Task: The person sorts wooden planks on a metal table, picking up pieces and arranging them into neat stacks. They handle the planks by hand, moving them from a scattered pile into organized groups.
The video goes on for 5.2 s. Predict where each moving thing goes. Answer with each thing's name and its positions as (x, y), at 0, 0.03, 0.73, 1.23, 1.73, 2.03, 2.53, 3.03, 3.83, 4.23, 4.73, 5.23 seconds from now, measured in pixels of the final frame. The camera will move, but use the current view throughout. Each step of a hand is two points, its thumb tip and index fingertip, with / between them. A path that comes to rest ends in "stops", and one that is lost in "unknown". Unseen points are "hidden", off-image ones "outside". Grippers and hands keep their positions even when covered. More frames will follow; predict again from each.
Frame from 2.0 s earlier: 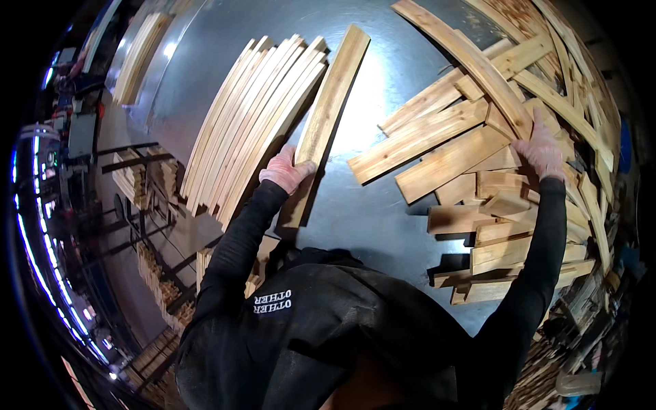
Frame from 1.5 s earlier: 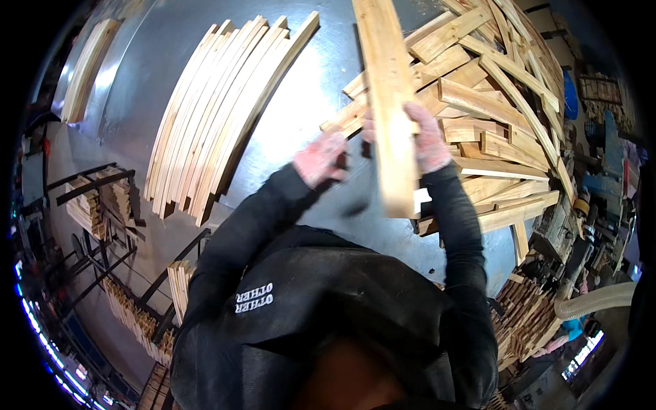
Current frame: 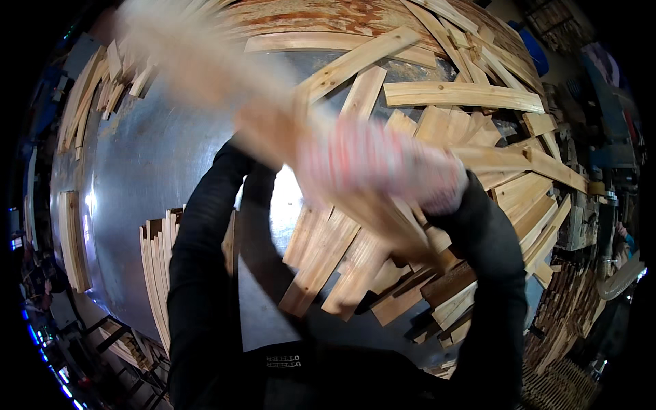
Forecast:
reddish wooden plank: (287, 138) (319, 138) (288, 187) (226, 191) (206, 217) (215, 224) (281, 256) (281, 256) (281, 256) (281, 256) (256, 257) (228, 268)
knotty wooden plank: (354, 61) (355, 61) (268, 111) (251, 165) (223, 191) (218, 195) (224, 245) (148, 315) hidden hidden hidden hidden
tan wooden plank: hidden hidden (284, 127) (258, 134) (224, 160) (207, 164) (234, 155) (200, 285) hidden hidden hidden hidden
bundle of aligned planks: (159, 266) (159, 266) (159, 266) (159, 266) (159, 266) (159, 266) (159, 266) (159, 266) (143, 313) (147, 295) (141, 299) (141, 299)
pale wooden plank: hidden hidden hidden hidden hidden hidden hidden hidden hidden hidden (262, 207) (267, 195)
left hand: (285, 128)/(271, 107) (285, 132)/(281, 116) (259, 233)/(287, 223) (232, 261)/(232, 246) (203, 274)/(205, 256) (216, 282)/(220, 266) (257, 311)/(249, 301) (179, 358)/(175, 351) (137, 304)/(131, 301) (130, 282)/(130, 274) (172, 308)/(176, 295) (234, 313)/(235, 307)
right hand: (315, 173)/(299, 145) (308, 137)/(295, 113) (276, 136)/(289, 128) (340, 52)/(346, 30) (354, 83)/(350, 57) (261, 129)/(241, 96) (252, 236)/(278, 208) (210, 319)/(220, 290) (185, 339)/(197, 310) (181, 342)/(199, 320) (247, 312)/(268, 293) (286, 252)/(293, 232)

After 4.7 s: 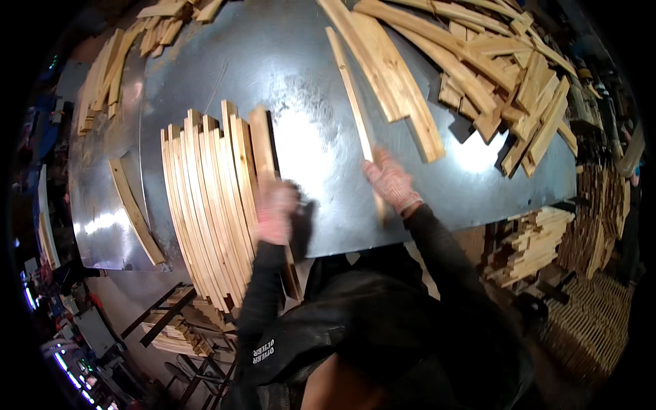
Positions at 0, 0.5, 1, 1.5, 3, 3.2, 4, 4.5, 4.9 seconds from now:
reddish wooden plank: (356, 118) (326, 139) (326, 122) (330, 95) hidden hidden hidden hidden hidden
pale wooden plank: (367, 56) (370, 47) (355, 118) (355, 98) hidden hidden hidden hidden hidden
knotty wooden plank: (405, 87) (405, 87) (400, 73) (376, 107) hidden hidden hidden hidden hidden
brownish wooden plank: (269, 184) (275, 199) (275, 199) (275, 199) (275, 199) (275, 199) (263, 180) (252, 159) (252, 159)
grained wooden plank: hidden hidden hidden hidden (299, 135) (301, 136) (279, 182) (261, 156) (261, 156)
red-streaked wooden plank: hidden hidden hidden hidden (319, 160) (319, 160) (319, 160) (296, 150) (269, 148)
smooth tan plank: hidden hidden hidden hidden (334, 102) (334, 102) (334, 102) (334, 102) (313, 95)
left hand: (267, 194)/(269, 181) (342, 183)/(336, 185) (363, 168)/(353, 161) (392, 161)/(369, 157) (158, 248)/(143, 254) (247, 249)/(222, 228) (273, 234)/(230, 221) (312, 227)/(280, 200) (291, 203)/(285, 181)
right hand: (358, 172)/(372, 151) (386, 102)/(387, 85) (399, 103)/(407, 85) (435, 57)/(449, 40) (359, 199)/(379, 144) (361, 192)/(385, 142) (287, 240)/(290, 238) (304, 203)/(305, 173) (344, 147)/(354, 111)

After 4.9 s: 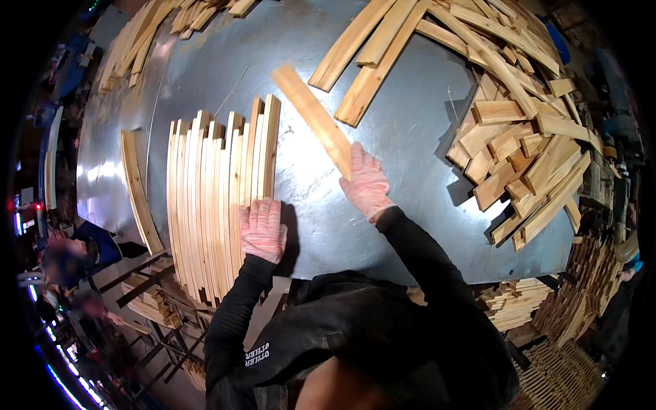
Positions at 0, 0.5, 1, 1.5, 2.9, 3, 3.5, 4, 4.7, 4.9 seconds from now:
smooth tan plank: (321, 128) (306, 147) (306, 147) (306, 147) hidden hidden hidden hidden hidden hidden
pair of wooden planks: (364, 36) (363, 31) (338, 34) (336, 83) (290, 171) (286, 165) (279, 162) (258, 172) stops
long wooden plank: hidden (476, 32) (474, 59) (494, 129) hidden hidden hidden hidden hidden hidden
small bunch of planks: hidden hidden hidden (399, 57) (344, 167) (340, 167) (295, 163) (275, 172) stops
brownish wooden plank: hidden hidden hidden hidden hidden hidden (308, 171) (319, 105) (196, 170) (196, 178)
wide pale plank: hidden hidden hidden hidden (455, 123) (455, 123) (455, 123) (455, 123) (385, 109) (354, 118)
left hand: (279, 225)/(277, 204) (389, 56)/(360, 35) (333, 61)/(323, 55) (348, 150)/(333, 148) (299, 239)/(268, 223) (299, 233)/(273, 218) (307, 224)/(258, 203) (271, 206)/(230, 183) (211, 180)/(194, 170) (353, 161)/(358, 152)
right hand: (341, 183)/(361, 149) (483, 96)/(502, 74) (482, 117)/(487, 98) (381, 101)/(411, 75) (341, 236)/(369, 190) (335, 237)/(364, 191) (312, 230)/(312, 200) (393, 165)/(386, 138) (378, 103)/(367, 95) (386, 73)/(358, 65)

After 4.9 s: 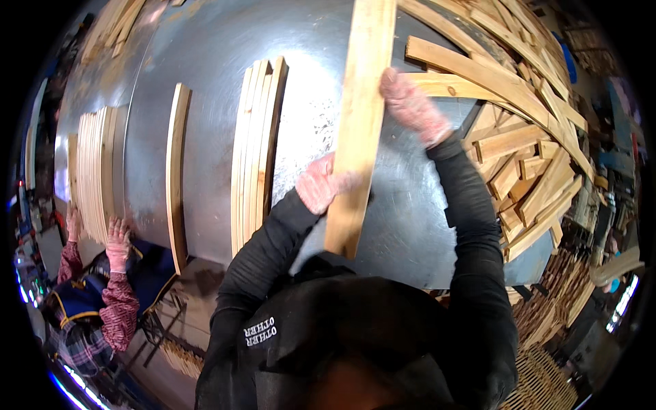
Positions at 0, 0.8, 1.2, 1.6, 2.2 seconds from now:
wide pale plank: (361, 123) (301, 126) (298, 139) (193, 154) (193, 161)
knotty wooden plank: (487, 74) (443, 73) (383, 119) (357, 154) (311, 157)
tan wooden plank: hidden hidden (372, 74) (372, 132) (368, 138)
left hand: (354, 173)/(359, 161) (299, 161)/(285, 155) (295, 214)/(279, 194) (212, 205)/(202, 205) (319, 195)/(313, 188)
right hand: (402, 74)/(375, 62) (446, 74)/(439, 62) (381, 111)/(380, 111) (360, 166)/(362, 160) (369, 134)/(356, 148)

